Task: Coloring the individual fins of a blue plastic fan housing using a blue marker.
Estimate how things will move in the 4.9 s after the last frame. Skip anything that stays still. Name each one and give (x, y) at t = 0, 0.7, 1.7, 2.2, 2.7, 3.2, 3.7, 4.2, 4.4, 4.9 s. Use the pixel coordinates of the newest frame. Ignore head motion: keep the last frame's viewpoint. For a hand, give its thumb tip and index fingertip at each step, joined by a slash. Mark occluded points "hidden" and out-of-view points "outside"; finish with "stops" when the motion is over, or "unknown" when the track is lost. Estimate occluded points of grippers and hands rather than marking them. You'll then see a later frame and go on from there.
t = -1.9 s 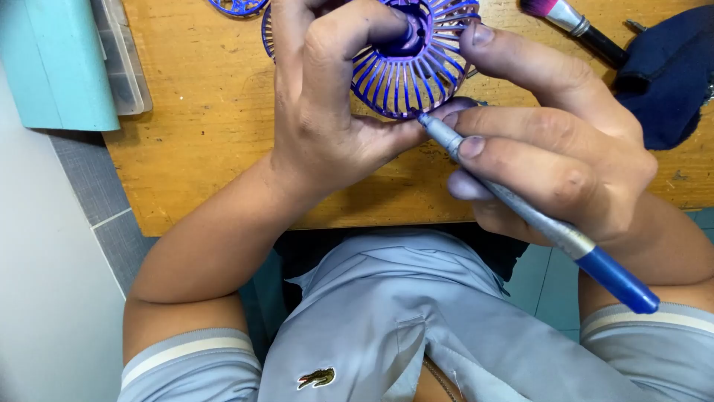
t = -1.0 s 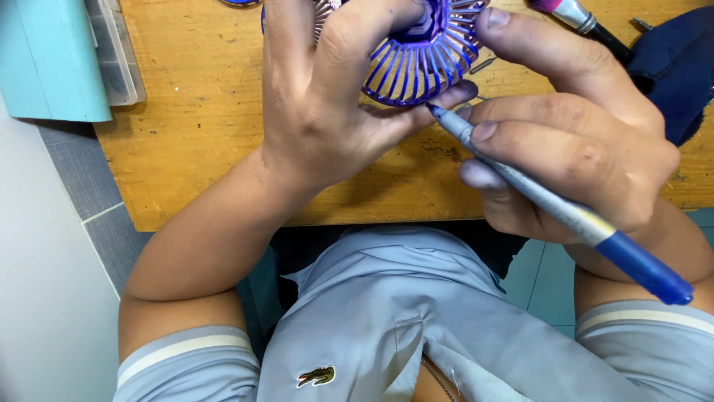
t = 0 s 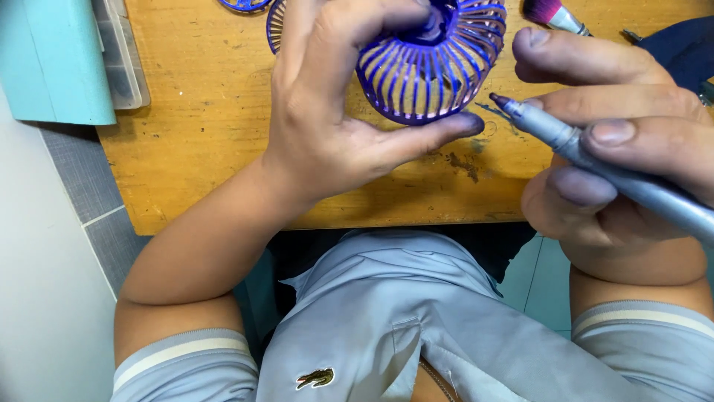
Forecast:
blue plastic fan housing: (431, 47) (424, 42) (417, 57) (417, 58) (415, 57) (414, 63) (414, 65) stops
silver marker with blue cap: (630, 182) (542, 218) (548, 217) (546, 215) (570, 208) (592, 203) (610, 185) (613, 180) stops
left hand: (471, 118)/(413, 17) (451, 101)/(401, 19) (461, 87)/(409, 19) (449, 75)/(410, 21) (460, 80)/(411, 22) (459, 85)/(416, 30) (455, 77)/(425, 34) (459, 87)/(438, 58) (458, 89)/(433, 58) (467, 98)/(434, 56)
right hand: (582, 176)/(599, 139) (473, 175)/(487, 144) (481, 173)/(504, 146) (475, 171)/(492, 146) (493, 164)/(517, 136) (504, 160)/(532, 135) (519, 142)/(536, 130) (526, 138)/(554, 123) (531, 152)/(552, 134) (531, 144)/(553, 123)

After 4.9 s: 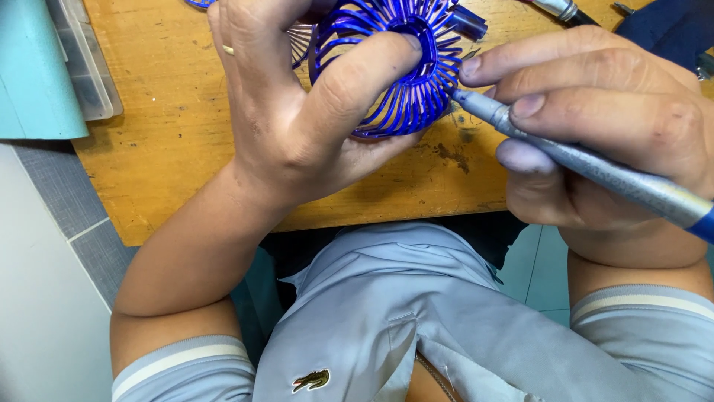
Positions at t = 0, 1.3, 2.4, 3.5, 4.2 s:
silver marker with blue cap: (600, 170) (606, 166) (579, 203) (584, 220) (571, 217)
left hand: (445, 89)/(404, 47) (456, 123)/(392, 36) (448, 136)/(369, 35) (447, 149)/(365, 33) (439, 148)/(364, 26)
right hand: (510, 137)/(533, 113) (522, 144)/(538, 116) (496, 189)/(512, 145) (483, 186)/(507, 147) (480, 189)/(493, 159)

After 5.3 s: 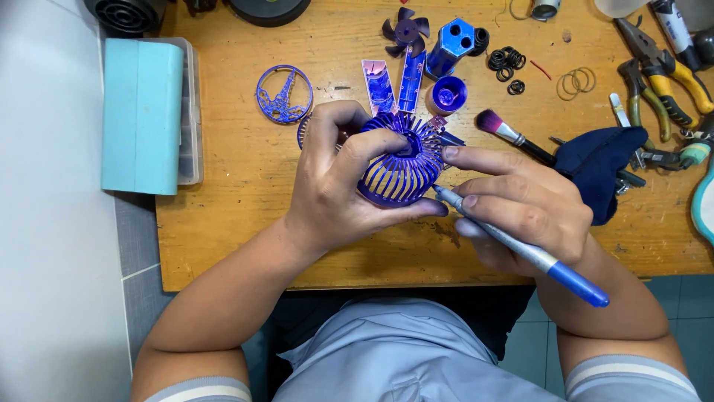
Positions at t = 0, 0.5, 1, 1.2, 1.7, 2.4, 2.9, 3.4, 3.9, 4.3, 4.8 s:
blue plastic fan housing: (400, 157) (399, 159) (402, 162) (403, 163) (405, 166) (406, 168) stops
silver marker with blue cap: (519, 246) (524, 246) (540, 241) (543, 240) (549, 238) (556, 236) (558, 236) (559, 234) (554, 238) stops
left hand: (438, 210)/(396, 138) (437, 211)/(398, 139) (440, 215)/(401, 143) (439, 217)/(401, 143) (442, 220)/(404, 145) (442, 220)/(407, 151) (441, 221)/(407, 150) (439, 222)/(411, 156) stops
right hand: (463, 228)/(467, 208) (462, 226)/(471, 206) (477, 221)/(484, 203) (477, 220)/(487, 204) (482, 221)/(487, 205) (491, 219)/(497, 200) (491, 222)/(493, 205) (494, 219)/(497, 199) (484, 219)/(491, 201) (488, 222)/(495, 205) (481, 220)/(489, 203)

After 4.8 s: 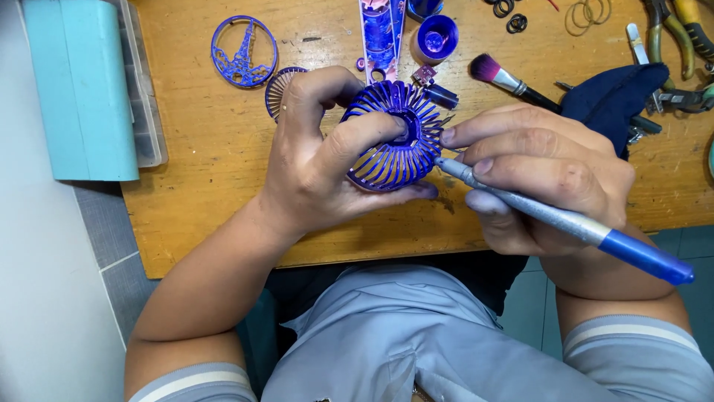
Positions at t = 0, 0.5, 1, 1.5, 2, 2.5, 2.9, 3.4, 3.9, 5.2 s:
blue plastic fan housing: (392, 135) (397, 126) (392, 115) (389, 111) (385, 113) (383, 118) stops
silver marker with blue cap: (561, 219) (567, 220) (516, 260) (518, 249) (514, 246) (512, 254) (508, 256) (511, 254) (505, 245) (493, 254)
left hand: (432, 191)/(395, 119) (430, 200)/(388, 109) (417, 178)/(368, 107) (419, 182)/(360, 103) (416, 181)/(356, 110) (411, 182)/(350, 118) (409, 185)/(348, 118) (409, 181)/(347, 121) (407, 179)/(345, 114) (403, 181)/(350, 116)
right hand: (474, 195)/(485, 173) (494, 203)/(507, 177) (447, 235)/(464, 209) (450, 226)/(460, 197) (448, 222)/(460, 196) (446, 226)/(459, 203) (444, 230)/(457, 206) (446, 227)/(458, 204) (442, 221)/(451, 196) (438, 233)/(451, 209)

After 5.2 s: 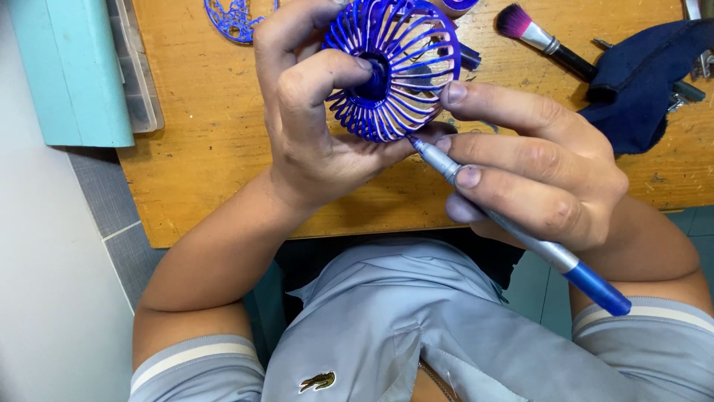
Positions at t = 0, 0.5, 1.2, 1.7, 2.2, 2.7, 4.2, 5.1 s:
silver marker with blue cap: (517, 229) (527, 228) (511, 226) (519, 227) (527, 221) (518, 226) (499, 235) (506, 232)
left hand: (417, 145)/(358, 67) (425, 136)/(359, 65) (423, 138)/(361, 69) (429, 133)/(366, 68) (429, 133)/(373, 69) (430, 128)/(373, 67) (418, 137)/(351, 77) (426, 137)/(352, 68)
right hand: (455, 205)/(471, 178) (461, 202)/(476, 178) (452, 201)/(463, 173) (455, 200)/(471, 172) (457, 193)/(472, 164) (454, 197)/(473, 168) (443, 208)/(456, 178) (446, 205)/(462, 175)

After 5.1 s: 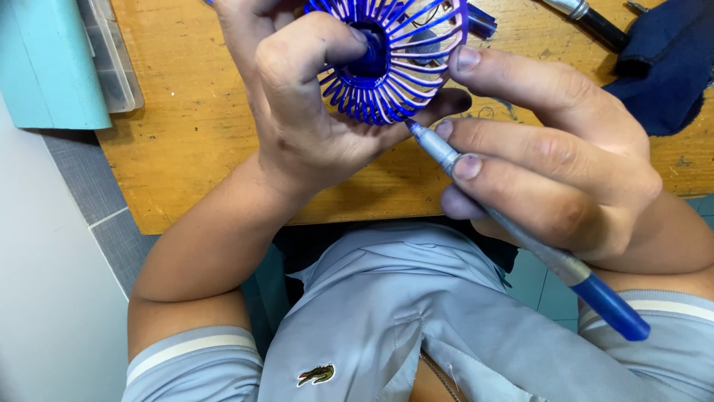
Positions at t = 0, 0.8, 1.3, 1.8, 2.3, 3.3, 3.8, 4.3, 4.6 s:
blue plastic fan housing: (385, 47) (386, 32) (383, 23) (393, 6) outside outside stops
silver marker with blue cap: (524, 236) (532, 203) (532, 193) (556, 175) (536, 169) (576, 140) (604, 136) (548, 168) (516, 177)
left hand: (432, 121)/(345, 36) (430, 100)/(343, 17) (435, 91)/(345, 13) (437, 77)/outside (428, 66)/outside (431, 72)/outside (432, 76)/outside (431, 68)/outside (420, 66)/outside
right hand: (455, 202)/(475, 168) (448, 170)/(463, 132) (453, 165)/(457, 126) (478, 152)/(473, 110) (461, 137)/(468, 104) (488, 127)/(486, 86) (514, 124)/(506, 90) (468, 148)/(482, 102) (451, 145)/(458, 109)

